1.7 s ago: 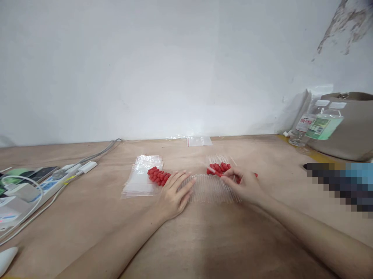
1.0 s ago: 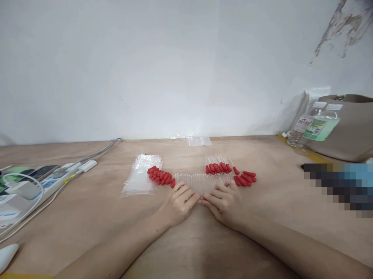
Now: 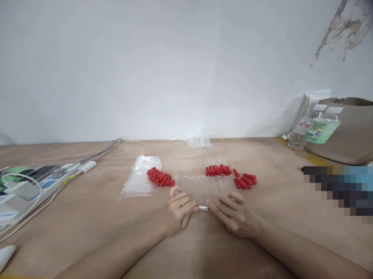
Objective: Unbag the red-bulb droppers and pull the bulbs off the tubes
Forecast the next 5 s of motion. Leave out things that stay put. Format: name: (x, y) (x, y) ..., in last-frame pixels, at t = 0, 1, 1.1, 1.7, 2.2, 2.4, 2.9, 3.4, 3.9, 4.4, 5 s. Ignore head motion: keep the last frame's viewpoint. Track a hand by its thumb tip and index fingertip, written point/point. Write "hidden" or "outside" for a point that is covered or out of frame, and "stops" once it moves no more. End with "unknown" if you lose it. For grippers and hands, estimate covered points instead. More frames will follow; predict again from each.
clear dropper tube: (202, 208) (182, 190) hidden hidden hidden hidden hidden hidden hidden hidden hidden
red rubber bulb: (236, 173) (236, 173) (236, 173) (238, 173) (217, 188) hidden hidden hidden (254, 156) (247, 172) hidden
clear dropper tube: (231, 164) (231, 164) (231, 164) (233, 164) (203, 184) (201, 194) (203, 203) (203, 201) (190, 178) hidden hidden
left hand: (196, 206)/(196, 209) (185, 195)/(187, 190) (187, 197)/(189, 188) (187, 196)/(191, 188) (189, 196)/(194, 183) (195, 199)/(201, 193) (197, 203)/(197, 202) (192, 200)/(192, 202) (182, 186)/(190, 179) (189, 191)/(190, 186) (185, 200)/(193, 190)
right hand: (219, 211)/(208, 206) (248, 176)/(249, 178) (247, 175)/(250, 178) (232, 168)/(240, 173) (215, 187)/(209, 181) (211, 199)/(207, 199) (208, 203)/(209, 204) (218, 201)/(215, 198) (250, 159)/(251, 157) (246, 174)/(249, 175) (246, 167)/(250, 171)

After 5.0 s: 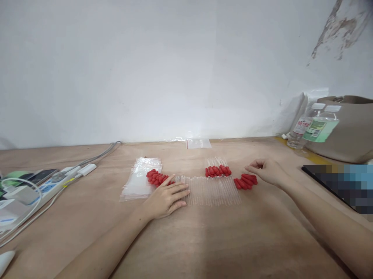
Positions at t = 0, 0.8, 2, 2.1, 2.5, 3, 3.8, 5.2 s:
red rubber bulb: hidden (225, 163) hidden hidden hidden (246, 160) (243, 176) hidden
clear dropper tube: hidden (216, 160) (201, 204) (201, 205) (188, 194) (187, 180) hidden hidden
left hand: (185, 202)/(193, 192) (183, 196)/(189, 187) (197, 204)/(197, 204) (197, 205)/(197, 205) (184, 195)/(185, 196) (181, 188)/(189, 182) (191, 209)/(195, 192) (184, 187)/(189, 174)
right hand: (246, 167)/(250, 172) (224, 163)/(225, 166) (207, 204)/(208, 204) (208, 205)/(207, 205) (219, 198)/(217, 199) (245, 162)/(243, 158) (240, 177)/(246, 179) (218, 181)/(213, 175)

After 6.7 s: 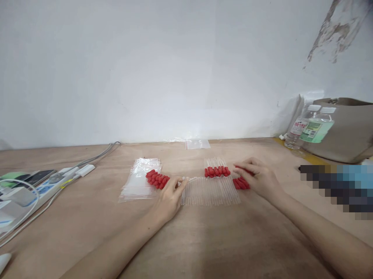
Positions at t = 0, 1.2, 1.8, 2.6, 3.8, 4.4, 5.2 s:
red rubber bulb: (237, 166) (245, 173) hidden hidden hidden hidden hidden
red rubber bulb: hidden hidden (229, 170) (207, 197) (248, 158) (246, 172) hidden
clear dropper tube: hidden hidden (223, 163) (196, 196) (188, 180) hidden hidden
left hand: (179, 189)/(190, 180) (191, 199)/(195, 188) (190, 198)/(195, 190) (191, 197)/(196, 191) (183, 187)/(191, 179) (194, 203)/(197, 189) (191, 200)/(196, 190)
right hand: (237, 169)/(233, 166) (246, 164)/(246, 170) (227, 174)/(226, 171) (211, 201)/(206, 198) (249, 159)/(247, 154) (245, 169)/(246, 172) (223, 171)/(228, 176)

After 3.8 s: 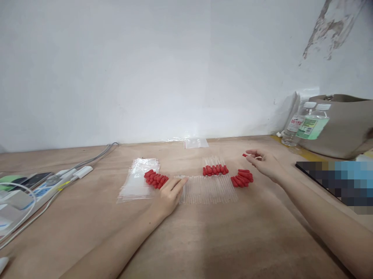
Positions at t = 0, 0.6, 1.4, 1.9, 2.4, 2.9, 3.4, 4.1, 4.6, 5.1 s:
red rubber bulb: (245, 156) (243, 170) hidden hidden hidden hidden hidden hidden hidden hidden
red rubber bulb: hidden hidden (224, 168) (223, 173) (208, 197) hidden hidden hidden (242, 163) (246, 169)
clear dropper tube: hidden hidden (218, 161) (210, 169) (196, 196) (200, 203) (199, 206) (191, 186) (188, 180) hidden
left hand: (181, 187)/(189, 179) (192, 201)/(195, 188) (190, 199)/(194, 189) (184, 191)/(193, 179) (190, 196)/(196, 194) (193, 200)/(195, 203) (192, 204)/(194, 206) (182, 189)/(187, 187) (185, 192)/(193, 188) (197, 205)/(197, 189)
right hand: (246, 157)/(245, 152) (242, 167)/(243, 170) (221, 170)/(226, 174) (221, 173)/(217, 171) (205, 205)/(204, 197) (205, 204)/(207, 204) (210, 207)/(205, 204) (231, 174)/(228, 170) (243, 165)/(245, 164) (243, 166)/(245, 166)

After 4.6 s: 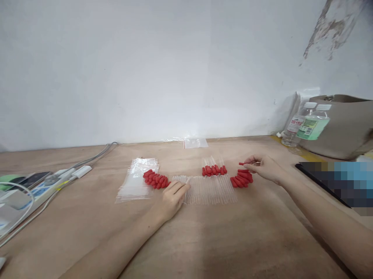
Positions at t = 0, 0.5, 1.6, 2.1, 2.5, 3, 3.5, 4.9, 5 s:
red rubber bulb: hidden hidden hidden (209, 199) hidden hidden hidden (241, 166) (240, 167)
clear dropper tube: hidden hidden hidden (199, 197) (201, 203) (202, 206) (202, 205) hidden hidden
left hand: (184, 192)/(192, 188) (196, 205)/(196, 189) (191, 197)/(195, 189) (192, 197)/(199, 189) (196, 204)/(197, 201) (196, 206)/(194, 206) (195, 204)/(193, 207) (195, 201)/(198, 193) (194, 200)/(198, 193)

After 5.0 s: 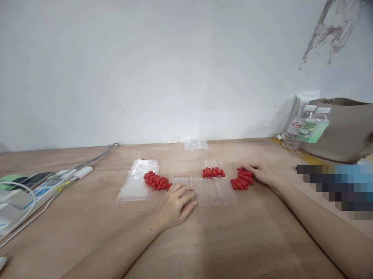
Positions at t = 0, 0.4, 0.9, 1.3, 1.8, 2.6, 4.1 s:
red rubber bulb: hidden (223, 173) (223, 173) (223, 173) (223, 172) (210, 189) (229, 166)
clear dropper tube: hidden hidden hidden hidden (219, 163) (204, 189) (187, 183)
left hand: (195, 202)/(198, 195) (194, 201)/(199, 193) (194, 201)/(199, 191) (193, 202)/(199, 193) (193, 202)/(199, 192) (198, 191)/(203, 189) (185, 185)/(189, 182)
right hand: (243, 165)/(240, 168) (244, 159)/(242, 165) (219, 167)/(226, 170) (224, 169)/(226, 169) (216, 161)/(218, 160) (211, 190)/(208, 191) (231, 168)/(227, 165)

